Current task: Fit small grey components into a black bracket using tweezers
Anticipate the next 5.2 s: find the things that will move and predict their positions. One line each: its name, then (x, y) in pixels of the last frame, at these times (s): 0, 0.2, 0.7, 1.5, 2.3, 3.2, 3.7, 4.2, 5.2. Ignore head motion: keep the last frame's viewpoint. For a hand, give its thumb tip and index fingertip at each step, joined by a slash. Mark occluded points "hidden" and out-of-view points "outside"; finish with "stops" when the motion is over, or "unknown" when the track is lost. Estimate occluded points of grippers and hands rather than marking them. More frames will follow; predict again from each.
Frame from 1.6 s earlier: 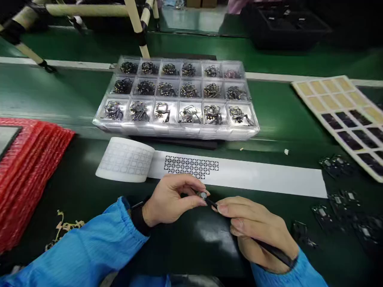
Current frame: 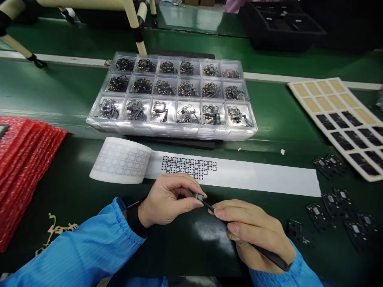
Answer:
black tweezers: (247, 235) (253, 236) (248, 237) (248, 238) (247, 238) (247, 238) (235, 241) (260, 225) (258, 212)
left hand: (204, 205)/(204, 196) (203, 206)/(205, 198) (204, 209)/(207, 198) (205, 210)/(208, 198) (202, 213)/(208, 195) (199, 209)/(200, 207) (199, 202)/(197, 197) (200, 204)/(195, 201) (202, 209)/(198, 213)
right hand: (237, 231)/(229, 232) (243, 230)/(237, 229) (238, 233)/(231, 233) (233, 231)/(229, 231) (235, 231)/(230, 232) (237, 233)/(230, 231) (231, 234)/(216, 235) (252, 227)/(254, 214) (252, 215)/(251, 204)

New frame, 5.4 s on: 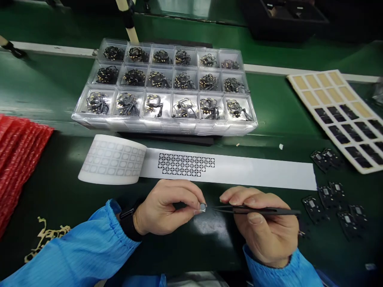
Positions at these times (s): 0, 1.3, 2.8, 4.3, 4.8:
black tweezers: (256, 210) (231, 208) stops
small grey stick: (202, 207) (207, 215) (209, 216) stops
left hand: (200, 209)/(201, 217) (198, 217)/(206, 223) (202, 216)/(210, 224) (201, 218)/(209, 227) (201, 221)/(209, 217)
right hand: (253, 212)/(251, 205) (209, 215)/(213, 220) (211, 216)/(213, 218) (214, 221)/(215, 219) (214, 220)/(215, 218)

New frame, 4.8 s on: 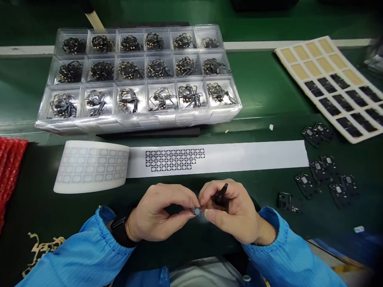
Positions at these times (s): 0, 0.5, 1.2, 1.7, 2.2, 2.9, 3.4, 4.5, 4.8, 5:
black tweezers: (221, 195) (226, 192) (307, 219) (226, 170) (229, 179) (225, 181) (223, 183) (237, 189) stops
small grey stick: (196, 211) (194, 205) (190, 199) (177, 191) (177, 190) (185, 194) (187, 197) (173, 189) (177, 193) (172, 186)
black plastic bracket: (285, 200) (285, 200) (291, 209) (203, 168) (200, 181) (203, 185) (201, 186) (208, 189) stops
right hand: (203, 212)/(205, 210) (212, 194)/(210, 194) (286, 212)/(289, 211) (200, 179)/(204, 177) (204, 183)/(202, 180) (204, 183)/(197, 181) (203, 184)/(196, 182) (209, 185)/(204, 180) stops

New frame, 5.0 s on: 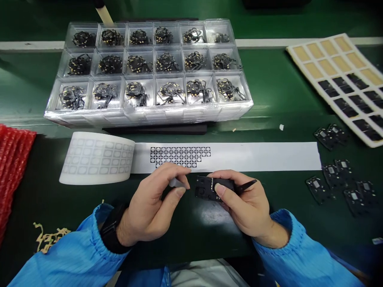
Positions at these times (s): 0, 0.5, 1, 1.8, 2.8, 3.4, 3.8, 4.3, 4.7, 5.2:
black tweezers: (242, 188) (236, 191) (232, 182) (241, 170) (240, 176) (238, 182) (222, 184) (218, 184) (222, 186) (223, 187)
black plastic bracket: (211, 188) (207, 194) (200, 190) (192, 197) (189, 202) (190, 203) (191, 203) (191, 204) stops
left hand: (180, 187)/(192, 174) (200, 223)/(204, 179) (197, 204)/(194, 184) (195, 190)/(184, 203) (192, 220)/(183, 193) (189, 209)/(192, 193) (190, 207)/(190, 193) (189, 208)/(190, 194) (191, 209)/(192, 199) (189, 204)/(190, 212)
right hand: (215, 185)/(210, 179) (210, 193)/(204, 185) (209, 183)/(206, 172) (223, 173)/(218, 172) (226, 178)/(229, 174) (221, 183)/(224, 181) (208, 191)/(207, 189) (207, 190)/(205, 190) (209, 190)/(210, 189) (209, 192)/(210, 190)

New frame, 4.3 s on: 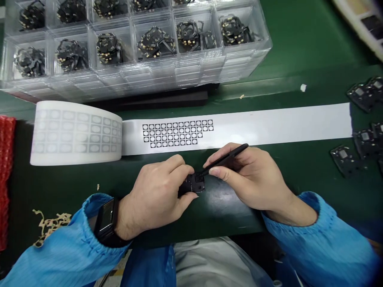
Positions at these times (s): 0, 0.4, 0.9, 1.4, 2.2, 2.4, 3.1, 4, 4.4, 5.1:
black tweezers: (223, 159) (227, 160) (228, 161) (240, 154) (242, 161) (236, 163) (233, 163) stops
left hand: (191, 188)/(191, 174) (192, 188)/(193, 178) (189, 184)/(191, 191) (192, 174)/(195, 185) (191, 189)/(191, 173) (191, 186)/(190, 174) (190, 186)/(187, 181) stops
right hand: (209, 167)/(207, 167) (212, 166)/(213, 166) (211, 168)/(213, 166) (224, 155)/(224, 154) (220, 162)/(228, 163) (216, 165)/(224, 167) (213, 163)/(220, 166) stops

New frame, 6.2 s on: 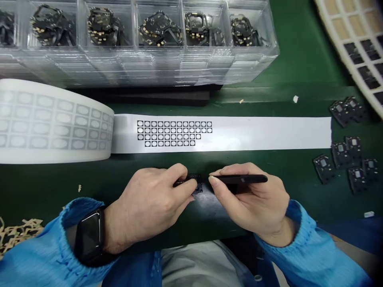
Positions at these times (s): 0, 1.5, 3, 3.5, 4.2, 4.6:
black tweezers: (235, 179) (235, 170) (259, 159) (213, 182) (208, 204) (205, 217)
small grey stick: hidden hidden (173, 170) (189, 175) (186, 169) (189, 175)
left hand: (190, 189)/(191, 184) (190, 192)/(193, 184) (177, 175)/(192, 176) (191, 179)/(195, 170) (194, 167)/(184, 156) (190, 176)/(189, 168)
right hand: (211, 177)/(216, 176) (218, 169)/(219, 170) (233, 167)/(233, 165) (206, 186)/(206, 177) (207, 193)/(202, 195) (197, 209)/(189, 194)

